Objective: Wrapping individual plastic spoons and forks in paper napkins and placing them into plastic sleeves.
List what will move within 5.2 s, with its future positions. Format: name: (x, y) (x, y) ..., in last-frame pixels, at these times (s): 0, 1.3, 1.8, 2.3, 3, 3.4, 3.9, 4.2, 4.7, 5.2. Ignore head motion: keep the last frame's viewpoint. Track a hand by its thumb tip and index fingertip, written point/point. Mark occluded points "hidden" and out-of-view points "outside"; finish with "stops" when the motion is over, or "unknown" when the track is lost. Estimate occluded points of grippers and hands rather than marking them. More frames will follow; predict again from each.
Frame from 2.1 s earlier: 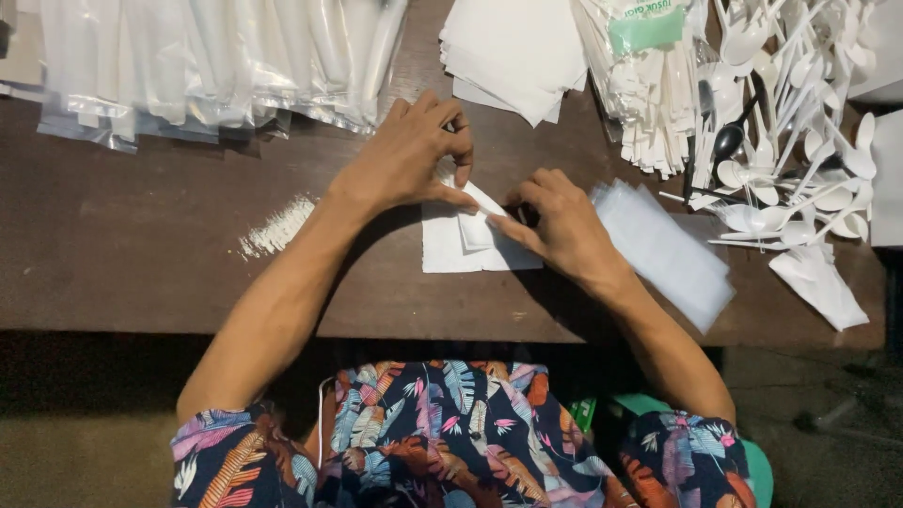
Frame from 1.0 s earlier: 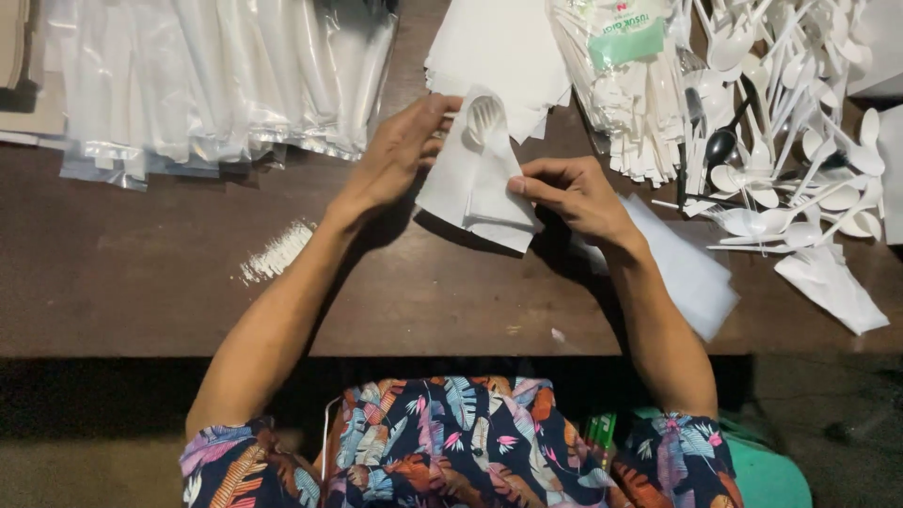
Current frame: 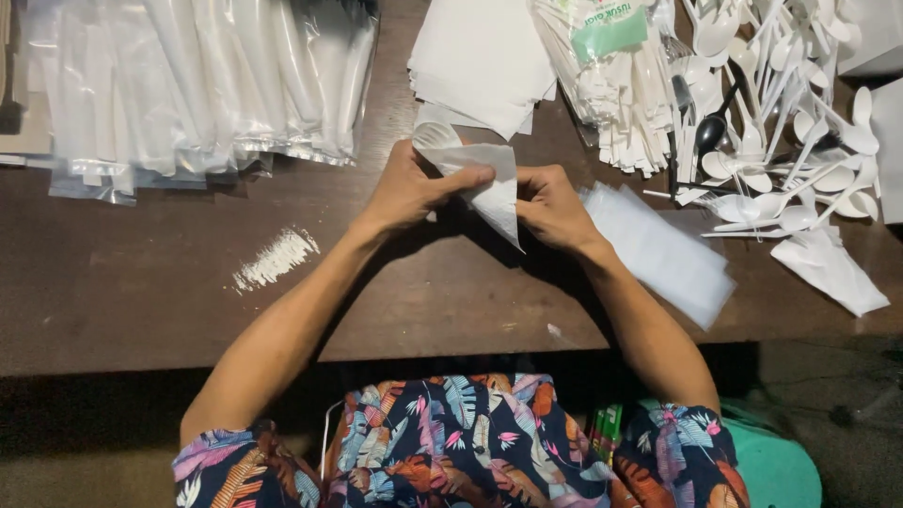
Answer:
napkin-wrapped spoon and fork: (477, 175) (481, 184) (455, 152) (460, 167) (506, 151) (519, 148) (519, 150) (512, 176) (478, 196) (478, 189)
left hand: (489, 186)/(479, 164) (498, 188)/(473, 163) (470, 155)/(444, 143) (485, 170)/(447, 136) (491, 172)/(480, 138) (504, 189)/(521, 184) (504, 199)/(504, 183) (495, 214)/(493, 195) (486, 189)/(482, 175) (472, 192)/(465, 188)
right hand: (477, 203)/(476, 187) (506, 135)/(498, 162) (469, 190)/(475, 157) (472, 196)/(472, 159) (493, 172)/(499, 149) (505, 161)/(512, 144) (504, 163)/(515, 148) (529, 145)/(536, 138) (497, 162)/(509, 150) (490, 178)/(497, 157)

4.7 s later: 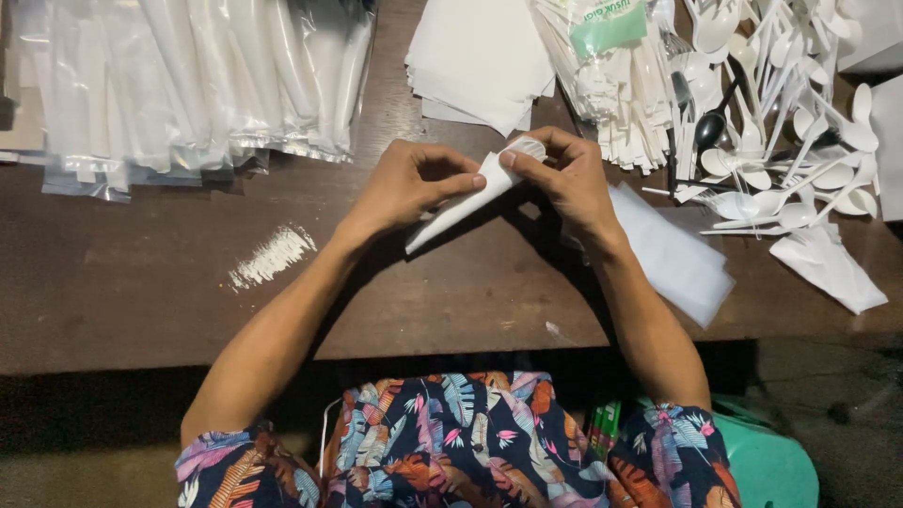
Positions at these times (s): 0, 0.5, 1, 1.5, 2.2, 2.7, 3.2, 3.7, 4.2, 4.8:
napkin-wrapped spoon and fork: (477, 193) (477, 187) (465, 190) (451, 197) (454, 194) (454, 194) (454, 194) (454, 194) (454, 194) (448, 202)
clear plastic sleeve: hidden hidden hidden hidden (660, 249) (639, 225) (638, 192) (519, 185) (401, 180) (381, 190)
left hand: (485, 187)/(481, 172) (471, 190)/(464, 185) (454, 208)/(439, 200) (409, 256)/(377, 232) (631, 219)/(654, 170) (629, 206)/(635, 178) (609, 151)/(607, 155) (502, 205)/(512, 103) (399, 148)/(390, 146) (402, 161)/(396, 155)
right hand: (496, 160)/(508, 148) (490, 175)/(496, 155) (480, 194)/(481, 187) (480, 198)/(481, 180) (653, 230)/(661, 216) (659, 227)/(667, 209) (706, 216)/(713, 188) (563, 157)/(564, 148) (485, 177)/(474, 143) (487, 198)/(474, 179)

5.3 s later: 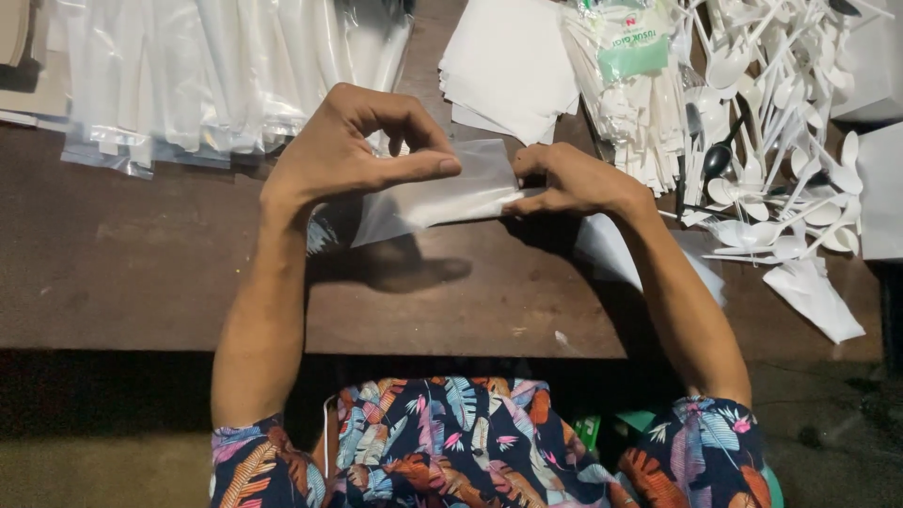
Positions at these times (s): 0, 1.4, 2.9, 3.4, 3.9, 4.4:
napkin-wrapped spoon and fork: (477, 206) (567, 184) (505, 165) (504, 145) (483, 139) (475, 135)
clear plastic sleeve: (427, 190) (444, 188) (483, 165) (478, 142) (479, 138) (476, 131)
left hand: (456, 168)/(453, 161) (462, 175)/(457, 157) (487, 184)/(492, 119) (486, 160)/(480, 95) (494, 147)/(485, 94) (499, 143)/(488, 101)
right hand: (511, 217)/(508, 203) (626, 210)/(609, 178) (527, 188)/(521, 151) (548, 145)/(548, 122) (531, 147)/(529, 133) (508, 149)/(511, 133)

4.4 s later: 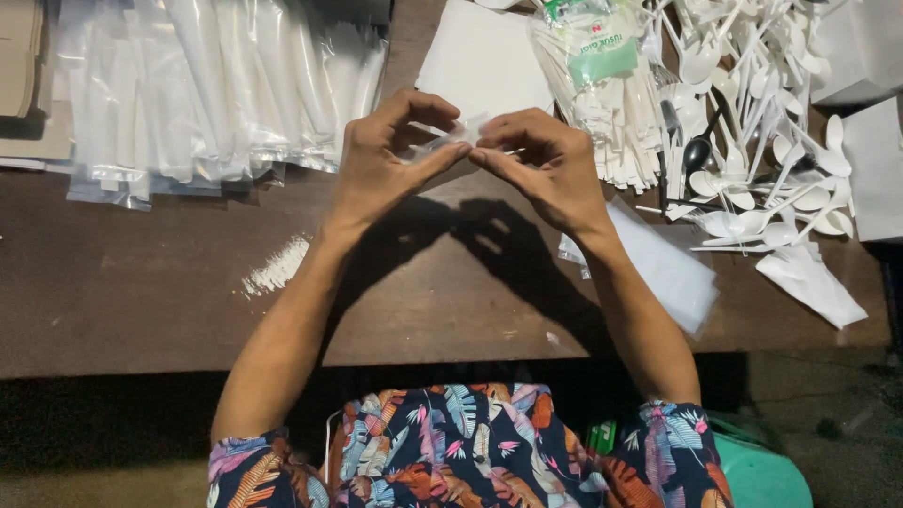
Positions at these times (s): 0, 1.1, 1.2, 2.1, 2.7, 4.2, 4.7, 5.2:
napkin-wrapped spoon and fork: (449, 145) (467, 194) (465, 198) (463, 217) (465, 218) (474, 214) (516, 190) (552, 159)
clear plastic sleeve: (446, 141) (461, 187) (461, 192) (459, 210) (461, 211) (469, 209) (507, 183) (537, 154)
paper-wrapped toothpick: hidden hidden hidden (678, 139) (548, 178) (500, 165) hidden hidden
left hand: (468, 151)/(453, 113) (471, 182)/(464, 133) (475, 180)/(467, 168) (479, 196)/(473, 187) (480, 198)/(475, 180) (480, 186)/(475, 176) (505, 196)/(506, 167) (503, 220)/(506, 200)
right hand: (478, 156)/(479, 141) (518, 158)/(525, 147) (519, 167)/(522, 155) (671, 143)/(662, 129) (575, 183)/(575, 170) (529, 155)/(537, 111) (528, 132)/(540, 121) (571, 103)/(588, 84)

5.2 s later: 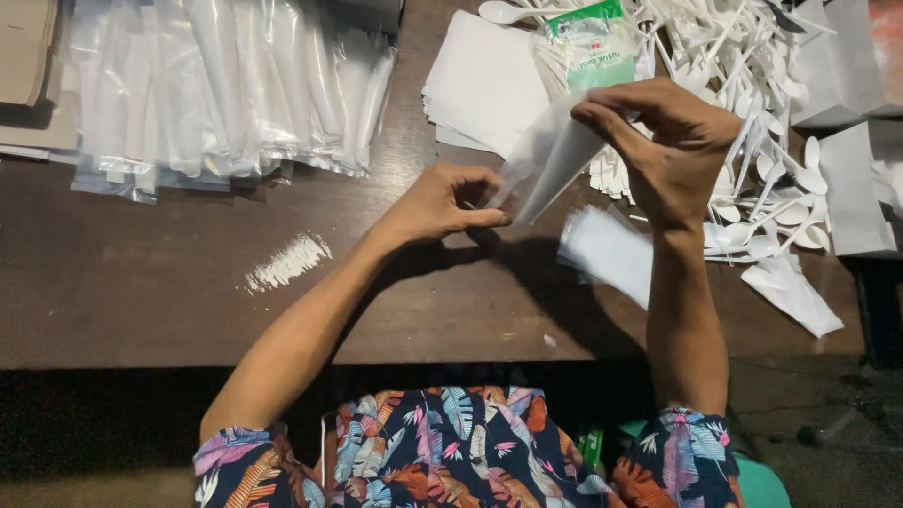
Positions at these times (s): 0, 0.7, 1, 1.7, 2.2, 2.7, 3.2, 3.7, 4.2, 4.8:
napkin-wrapped spoon and fork: (557, 165) (528, 175) (485, 178) (488, 188) (474, 219) (337, 148) (251, 59) (257, 68) hidden hidden
clear plastic sleeve: (543, 159) (517, 170) (475, 170) (480, 181) (464, 218) (326, 149) (244, 58) (252, 68) hidden hidden
paper-wrapped toothpick: hidden (493, 178) (449, 164) (484, 168) (444, 227) hidden hidden hidden hidden hidden
left hand: (508, 222)/(511, 204) (498, 198)/(492, 196) (448, 179)/(437, 153) (483, 267)/(478, 189) (474, 235)/(448, 162) (336, 155)/(318, 137) (266, 89)/(204, 28) (277, 87)/(239, 52) (482, 135)/(493, 111) (507, 126)/(510, 111)
right hand: (579, 111)/(596, 94) (563, 109)/(571, 101) (524, 146)/(534, 135) (519, 159)/(529, 149) (495, 172)/(501, 158) (348, 64)/(354, 44) outside (279, 7)/outside (593, 159)/(591, 146) (538, 127)/(532, 117)

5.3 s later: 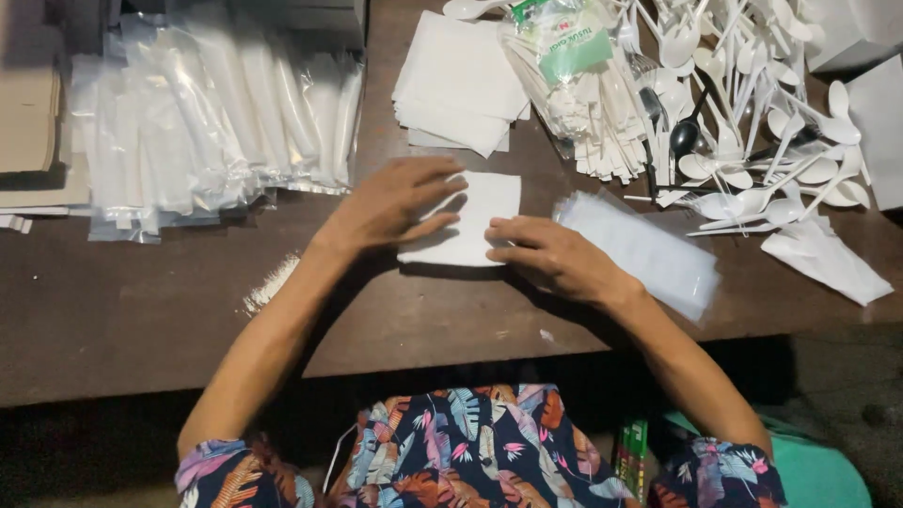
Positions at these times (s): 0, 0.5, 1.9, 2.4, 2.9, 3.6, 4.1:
white paper napkin: (466, 219) (460, 255) (461, 263) stops
white plastic spoon: hidden hidden (704, 24) (707, 21) (808, 26) (600, 122) (518, 145)
white plastic fork: hidden hidden hidden hidden hidden (624, 83) (521, 138)
left hand: (456, 214)/(464, 189) (453, 305)/(460, 202) (619, 37)/(631, 13) outside outside (578, 128)/(583, 112) (491, 169)/(485, 164)
right hand: (509, 257)/(493, 254) (471, 290)/(471, 216) (705, 68)/(700, 64) (687, 50)/(697, 54) (795, 44)/(812, 38) (631, 111)/(647, 84) (548, 121)/(546, 107)

